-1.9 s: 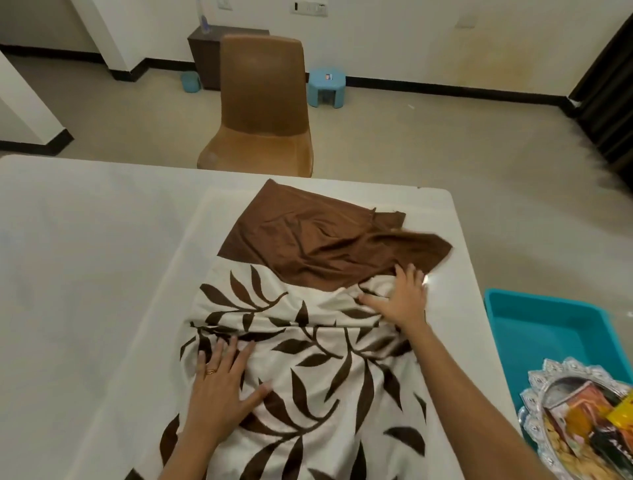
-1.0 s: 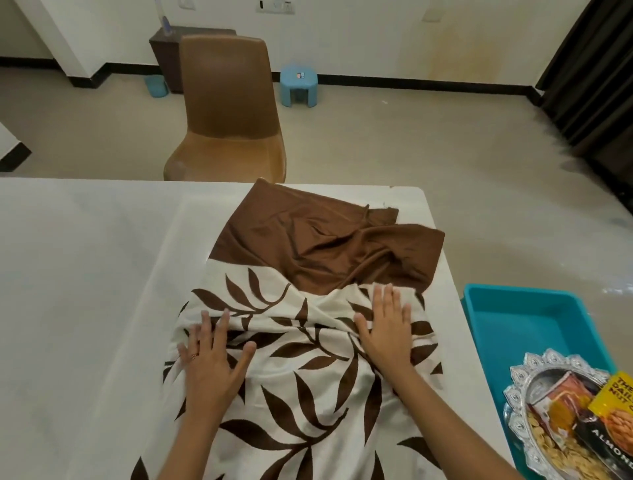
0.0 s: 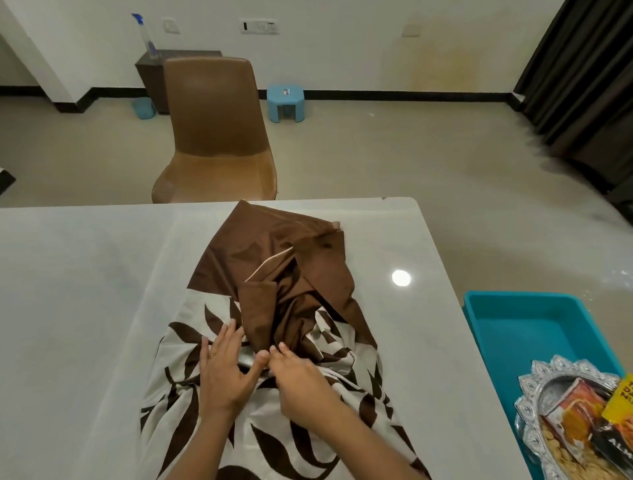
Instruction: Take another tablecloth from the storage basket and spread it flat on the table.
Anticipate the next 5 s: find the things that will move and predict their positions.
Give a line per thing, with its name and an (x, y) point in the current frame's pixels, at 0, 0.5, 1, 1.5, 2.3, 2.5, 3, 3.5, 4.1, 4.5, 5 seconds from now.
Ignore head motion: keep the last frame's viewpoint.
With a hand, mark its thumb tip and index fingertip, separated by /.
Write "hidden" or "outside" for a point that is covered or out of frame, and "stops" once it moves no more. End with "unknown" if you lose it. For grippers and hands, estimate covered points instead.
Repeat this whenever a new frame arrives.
brown and white leaf-patterned tablecloth: (277, 366) (286, 369) (293, 367) (290, 377) (274, 385) (262, 379) (229, 383) (216, 375) (194, 398) (182, 413) (173, 440)
left hand: (264, 349)/(245, 326) (234, 338)/(230, 316) (214, 339)/(209, 319) (192, 331)/(189, 329) (289, 405)/(240, 369) (225, 407)/(185, 359) (192, 411)/(159, 380) (139, 406)/(120, 358) outside/(169, 426) (132, 474)/(110, 438) outside/(106, 469)
right hand: (281, 373)/(266, 342) (374, 306)/(371, 297) (394, 297)/(403, 283) (377, 305)/(381, 313) (382, 366)/(430, 349) (380, 351)/(402, 322) (339, 384)/(382, 351) (346, 349)/(356, 308) (311, 435)/(335, 376) (321, 450)/(337, 400) outside

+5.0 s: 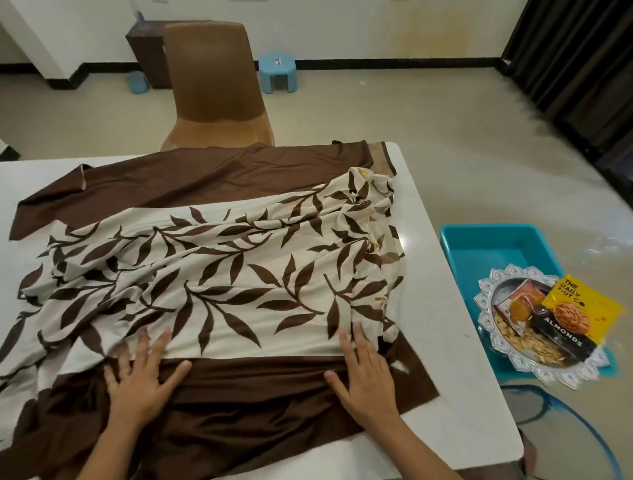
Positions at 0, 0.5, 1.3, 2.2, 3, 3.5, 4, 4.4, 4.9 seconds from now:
brown and white leaf-patterned tablecloth: (213, 302) (206, 313) (209, 310) (257, 278) (264, 290) (286, 284) (269, 301) (255, 319) (259, 318)
left hand: (186, 363)/(163, 330) (327, 430)/(326, 381) (300, 439)/(303, 394) (168, 400)/(173, 389) (248, 391)/(216, 349) unknown
right hand: (330, 368)/(347, 331) (374, 318)/(377, 317) (409, 250)/(411, 255) (594, 250)/(583, 256) (332, 328)/(352, 289) (384, 324)/(405, 286) (327, 318)/(341, 279) (293, 347)/(305, 297) (287, 365)/(298, 311)

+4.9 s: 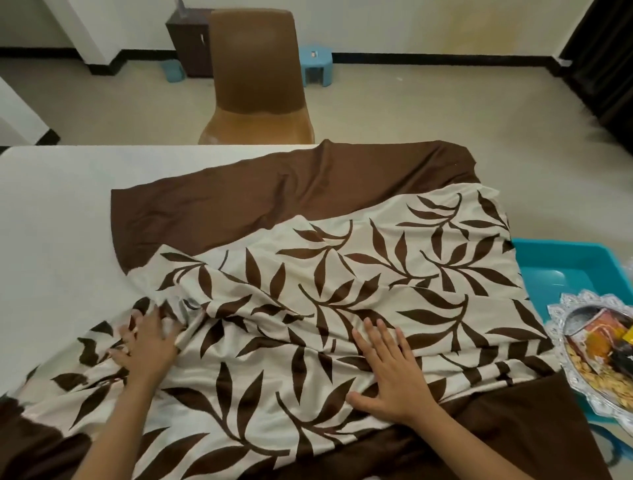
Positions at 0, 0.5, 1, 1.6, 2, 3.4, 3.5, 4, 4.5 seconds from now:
brown and white leaf-patterned tablecloth: (312, 332) (276, 331) (282, 329) (286, 307) (274, 304) (294, 266) (299, 261) (328, 261) (361, 277)
left hand: (169, 320)/(145, 309) (95, 316)/(60, 313) (161, 295)/(112, 284) (84, 290)/(62, 286) (185, 258)/(148, 245) (278, 235)/(251, 216) (280, 232)/(254, 212) (334, 221)/(315, 201) (421, 225)/(400, 208)
right hand: (346, 390)/(356, 329) (341, 365)/(353, 334) (282, 297)/(294, 256) (324, 277)/(343, 239) (323, 278)/(338, 241) (361, 214)/(370, 192) (362, 221)/(376, 198) (449, 257)/(460, 235) (540, 342)/(563, 324)

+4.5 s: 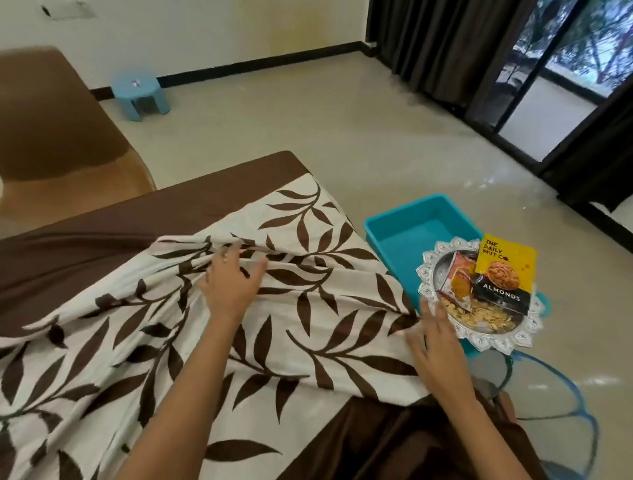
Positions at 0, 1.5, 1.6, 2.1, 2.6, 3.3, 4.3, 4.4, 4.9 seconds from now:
brown and white leaf-patterned tablecloth: (218, 346) (244, 319) (241, 326) (249, 363) (220, 405) outside outside outside outside
left hand: (265, 256)/(241, 243) (322, 216)/(295, 196) (330, 224)/(305, 208) (359, 302)/(335, 273) (311, 375)/(281, 346) outside outside outside outside
right hand: (407, 328)/(420, 297) (334, 313)/(350, 281) (355, 319)/(365, 285) (411, 407)/(421, 362) (442, 429)/(443, 383) outside/(337, 479) outside outside outside

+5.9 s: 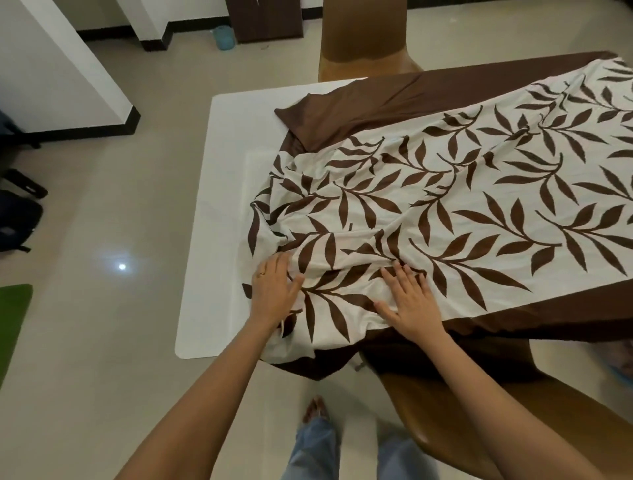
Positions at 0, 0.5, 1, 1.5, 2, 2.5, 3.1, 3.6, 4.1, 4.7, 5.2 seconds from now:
brown and white leaf-patterned tablecloth: (445, 203) (422, 201) (422, 197) (420, 194) (435, 198) (421, 197) (409, 195) (380, 207) (372, 210) (340, 219) (341, 217)
left hand: (300, 272)/(286, 253) (260, 275)/(247, 245) (285, 257)/(294, 245) (295, 263)/(290, 255) (289, 246)/(295, 246) (271, 243)/(281, 246) (225, 232)/(235, 238) (171, 242)/(178, 257) (180, 269)/(188, 261) (198, 265)/(192, 246) (236, 258)/(213, 235)
right hand: (373, 296)/(384, 264) (332, 308)/(346, 272) (275, 306)/(305, 261) (339, 245)/(328, 239) (327, 288)/(337, 250) (363, 270)/(379, 242) (379, 268)/(406, 242) (336, 269)/(355, 238) (270, 298)/(285, 259) (264, 275)/(281, 246) (262, 272)/(275, 250)

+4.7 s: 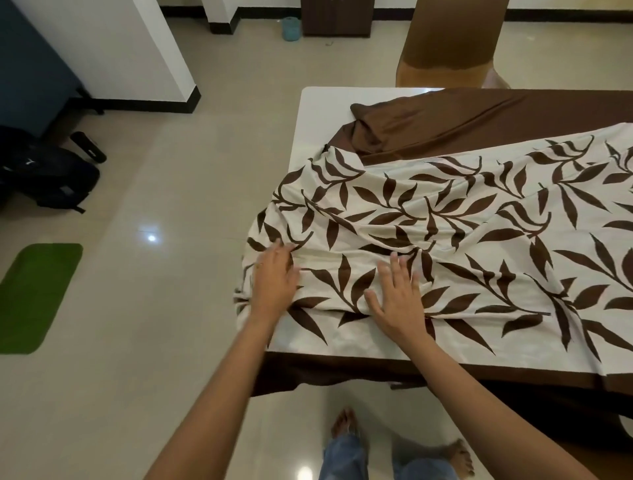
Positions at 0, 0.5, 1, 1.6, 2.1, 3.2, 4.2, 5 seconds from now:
brown and white leaf-patterned tablecloth: (465, 242) (461, 240) (466, 231) (431, 227) (433, 223) (465, 183) (436, 138) (408, 126)
left hand: (296, 266)/(290, 244) (333, 263)/(308, 235) (337, 248)/(309, 213) (312, 224)/(294, 196) (289, 193)/(285, 172) (342, 152)/(357, 142) (357, 132)/(355, 139) (297, 76)/(295, 69)
right hand: (365, 288)/(380, 258) (358, 283)/(370, 261) (358, 270)/(379, 238) (330, 237)/(354, 219) (306, 248)/(331, 236) (342, 181)/(368, 178) (363, 151)/(364, 150) (313, 136)/(346, 144)

